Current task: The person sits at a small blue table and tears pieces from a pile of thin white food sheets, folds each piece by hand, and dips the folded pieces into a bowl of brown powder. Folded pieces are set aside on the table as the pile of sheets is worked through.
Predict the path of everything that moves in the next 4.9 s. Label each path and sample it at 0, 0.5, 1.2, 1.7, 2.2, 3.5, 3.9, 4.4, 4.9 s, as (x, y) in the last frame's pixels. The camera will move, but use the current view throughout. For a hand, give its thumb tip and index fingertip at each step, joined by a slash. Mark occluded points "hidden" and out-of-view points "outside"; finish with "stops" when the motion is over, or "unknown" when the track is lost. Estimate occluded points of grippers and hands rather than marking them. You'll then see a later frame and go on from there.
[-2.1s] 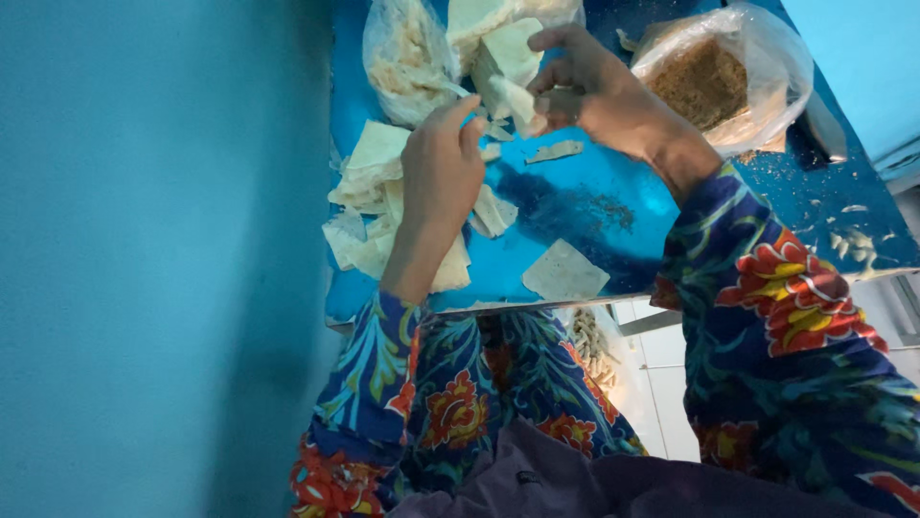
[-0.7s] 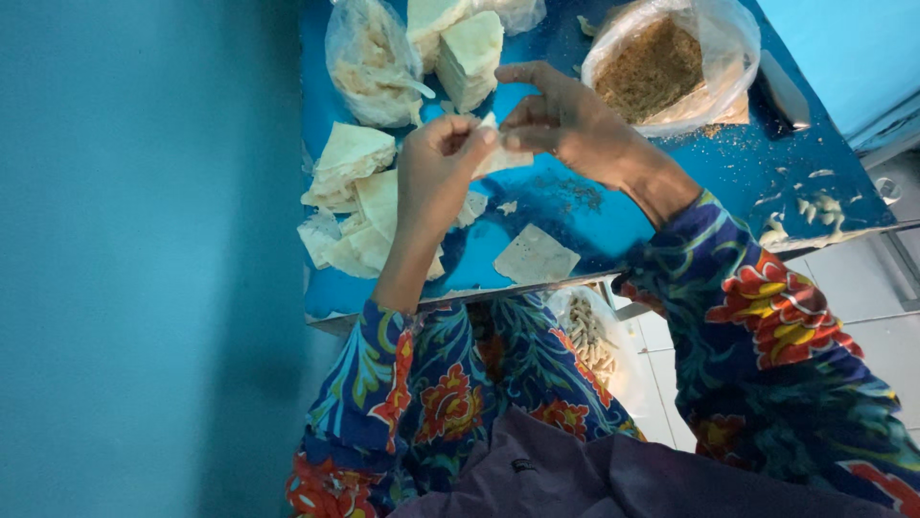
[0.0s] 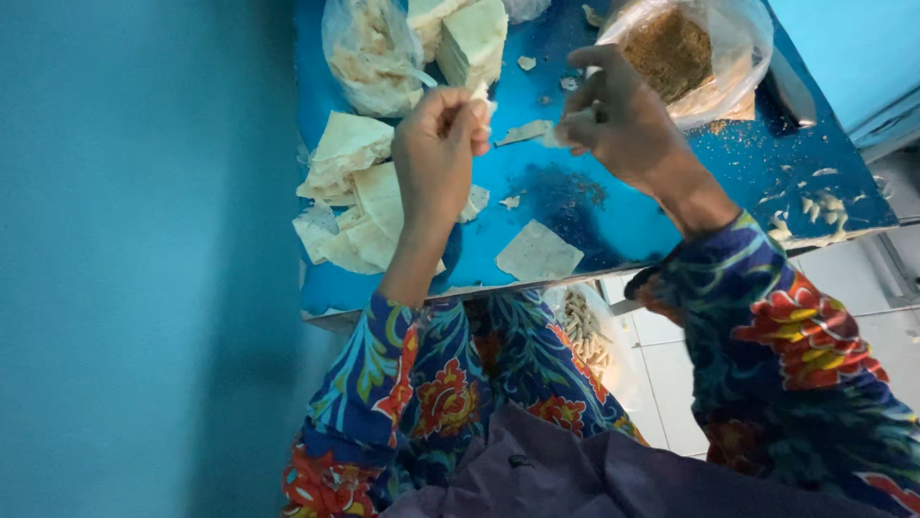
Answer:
small torn white wrapper piece: (552, 135) (554, 217) (530, 216) (544, 239) (537, 256) (543, 249) hidden hidden hidden
left hand: (476, 102)/(478, 105) (445, 129)/(451, 110) (510, 227)/(506, 227) (439, 126)/(444, 103) (533, 277)/(526, 261) (512, 277)/(524, 264) (508, 261)/(491, 252) (504, 254)/(498, 263) (518, 259)/(517, 253)
right hand: (559, 131)/(569, 64) (547, 220)/(543, 157) (544, 197)/(535, 140) (550, 227)/(543, 162) (536, 246)/(541, 182) unknown

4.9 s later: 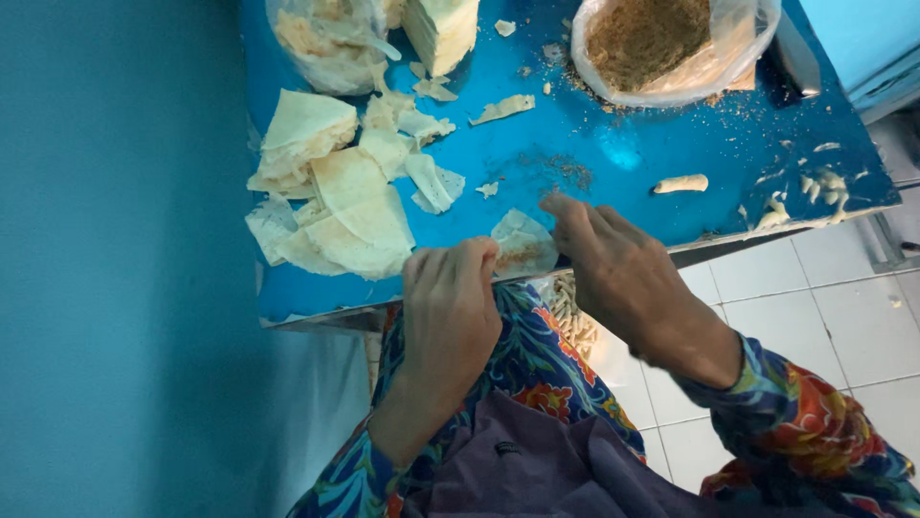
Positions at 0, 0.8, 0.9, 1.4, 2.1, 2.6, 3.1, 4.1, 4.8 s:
thin white wrapper sheet: (522, 246) (508, 233) (510, 230) (512, 231) (514, 228) (516, 237) (512, 228) (655, 198) (681, 203)
folded white wrapper scrap: (434, 183) (434, 183) (434, 183) (434, 183) (434, 183) (434, 183) (434, 183) (442, 184) (508, 236)
left hand: (492, 260)/(491, 253) (495, 272)/(505, 258) (493, 265)/(504, 253) (500, 244)/(507, 236) (503, 229)/(501, 232) (502, 245)/(500, 242) (492, 259)/(495, 249) (413, 175)/(415, 185) (489, 217)/(503, 228)
right hand: (573, 247)/(551, 202) (543, 269)/(516, 214) (542, 280)/(521, 217) (528, 242)/(516, 185) (531, 238)/(509, 169) (539, 245)/(519, 190) (558, 259)/(528, 207) (663, 206)/(681, 151) (536, 227)/(543, 141)

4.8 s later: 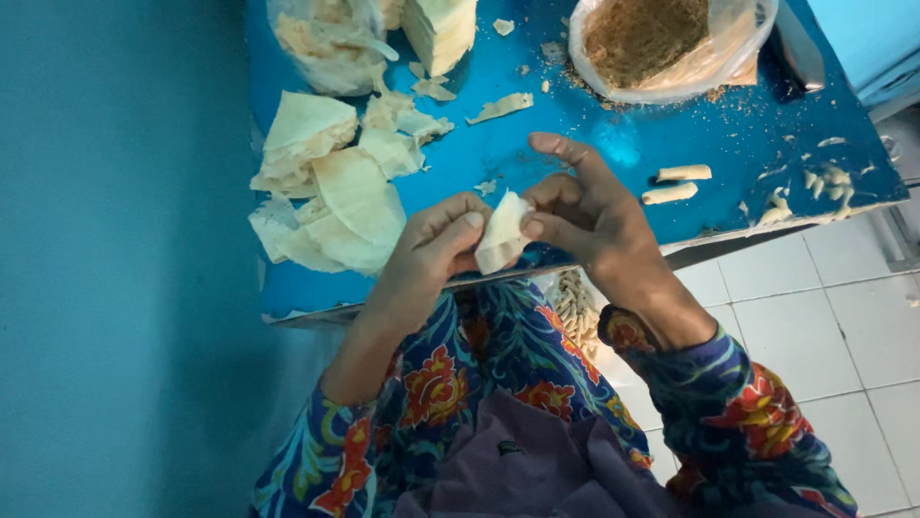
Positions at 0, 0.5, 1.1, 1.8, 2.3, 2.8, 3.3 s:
folded white wrapper scrap: (502, 233) (513, 236) (532, 248) (529, 243) (510, 222) (503, 223) (541, 228)
left hand: (482, 214)/(498, 224) (495, 221)/(516, 235) (500, 231)/(518, 226) (506, 236)/(512, 245) (513, 213)/(522, 216) (500, 214)/(499, 204) (542, 239)/(528, 205)
right hand: (529, 224)/(536, 138) (548, 223)/(543, 155) (564, 229)/(551, 168) (566, 223)/(554, 164) (544, 226)/(553, 142) (540, 224)/(540, 152) (579, 191)/(592, 120)

